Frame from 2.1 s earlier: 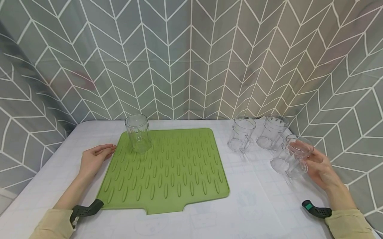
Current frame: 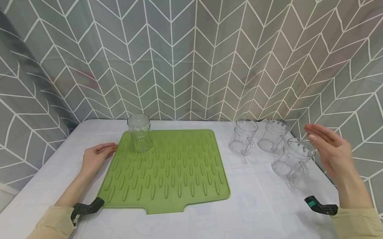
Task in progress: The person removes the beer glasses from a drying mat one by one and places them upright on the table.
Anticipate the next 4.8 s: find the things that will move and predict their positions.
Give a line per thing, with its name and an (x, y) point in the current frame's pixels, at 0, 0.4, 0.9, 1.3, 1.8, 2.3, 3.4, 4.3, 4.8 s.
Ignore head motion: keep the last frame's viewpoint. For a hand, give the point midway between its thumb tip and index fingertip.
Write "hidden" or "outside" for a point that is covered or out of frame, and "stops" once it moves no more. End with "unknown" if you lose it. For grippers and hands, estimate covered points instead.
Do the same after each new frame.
right hand: (314, 132) (302, 131) (278, 132) (254, 132) (235, 132) (224, 131) (197, 128) (175, 127) (164, 126)

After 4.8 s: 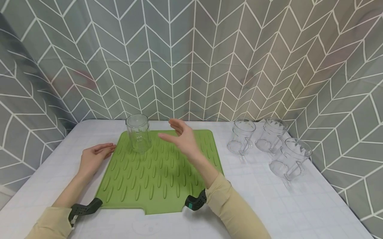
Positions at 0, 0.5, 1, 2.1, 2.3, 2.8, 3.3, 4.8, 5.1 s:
right hand: (163, 127) (153, 128) (143, 126) (135, 123) (134, 123) (134, 125) stops

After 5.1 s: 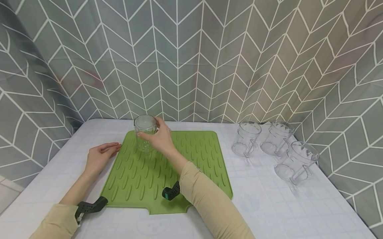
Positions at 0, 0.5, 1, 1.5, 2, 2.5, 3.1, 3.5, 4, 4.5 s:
clear glass beer mug: (146, 133) (146, 134) (147, 134) (148, 133) (151, 133) (154, 133) (158, 134) (163, 134) (166, 136) (168, 137)
right hand: (143, 125) (143, 126) (145, 126) (148, 126) (150, 126) (155, 127) (162, 129) (167, 131) (173, 134) (175, 136)

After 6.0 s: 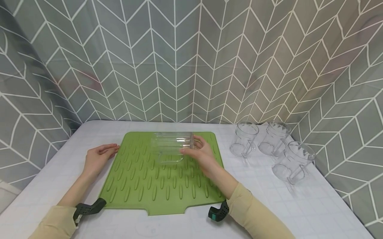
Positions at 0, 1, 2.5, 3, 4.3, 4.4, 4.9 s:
clear glass beer mug: (172, 143) (180, 147) stops
left hand: (112, 147) (112, 147) (123, 143) (132, 145) (149, 152) (150, 153) (152, 157)
right hand: (185, 143) (193, 147) stops

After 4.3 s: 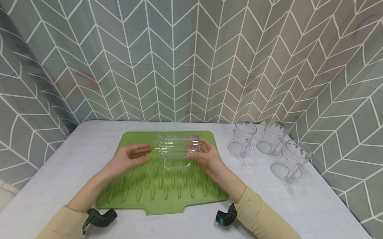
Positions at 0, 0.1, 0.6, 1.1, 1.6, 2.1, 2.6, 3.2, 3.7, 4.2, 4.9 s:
clear glass beer mug: (177, 146) (177, 146) (176, 146) (174, 148) (174, 149) (174, 148) (174, 148) (175, 147) (174, 147) (173, 148) (171, 151)
left hand: (147, 152) (148, 153) (150, 156) (153, 159) (154, 160) (155, 160) (154, 157) (152, 154) (149, 151) stops
right hand: (191, 147) (191, 147) (190, 147) (188, 149) (188, 149) (188, 149) (188, 149) (185, 151) (183, 152) (181, 156) (177, 163)

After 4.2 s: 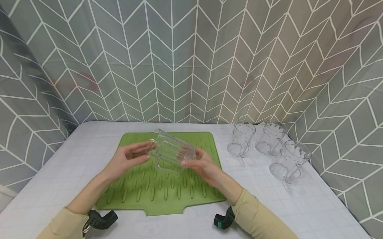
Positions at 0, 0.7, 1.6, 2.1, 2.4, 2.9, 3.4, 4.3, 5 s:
clear glass beer mug: (173, 149) (171, 152) (171, 157) (172, 159) (173, 160) (174, 161) (175, 163) stops
left hand: (147, 150) (148, 149) (153, 154) (156, 156) (157, 157) (158, 157) stops
right hand: (181, 156) (177, 163) (173, 168) (173, 168) (172, 169) (172, 168) (172, 168) (173, 165) (174, 166)

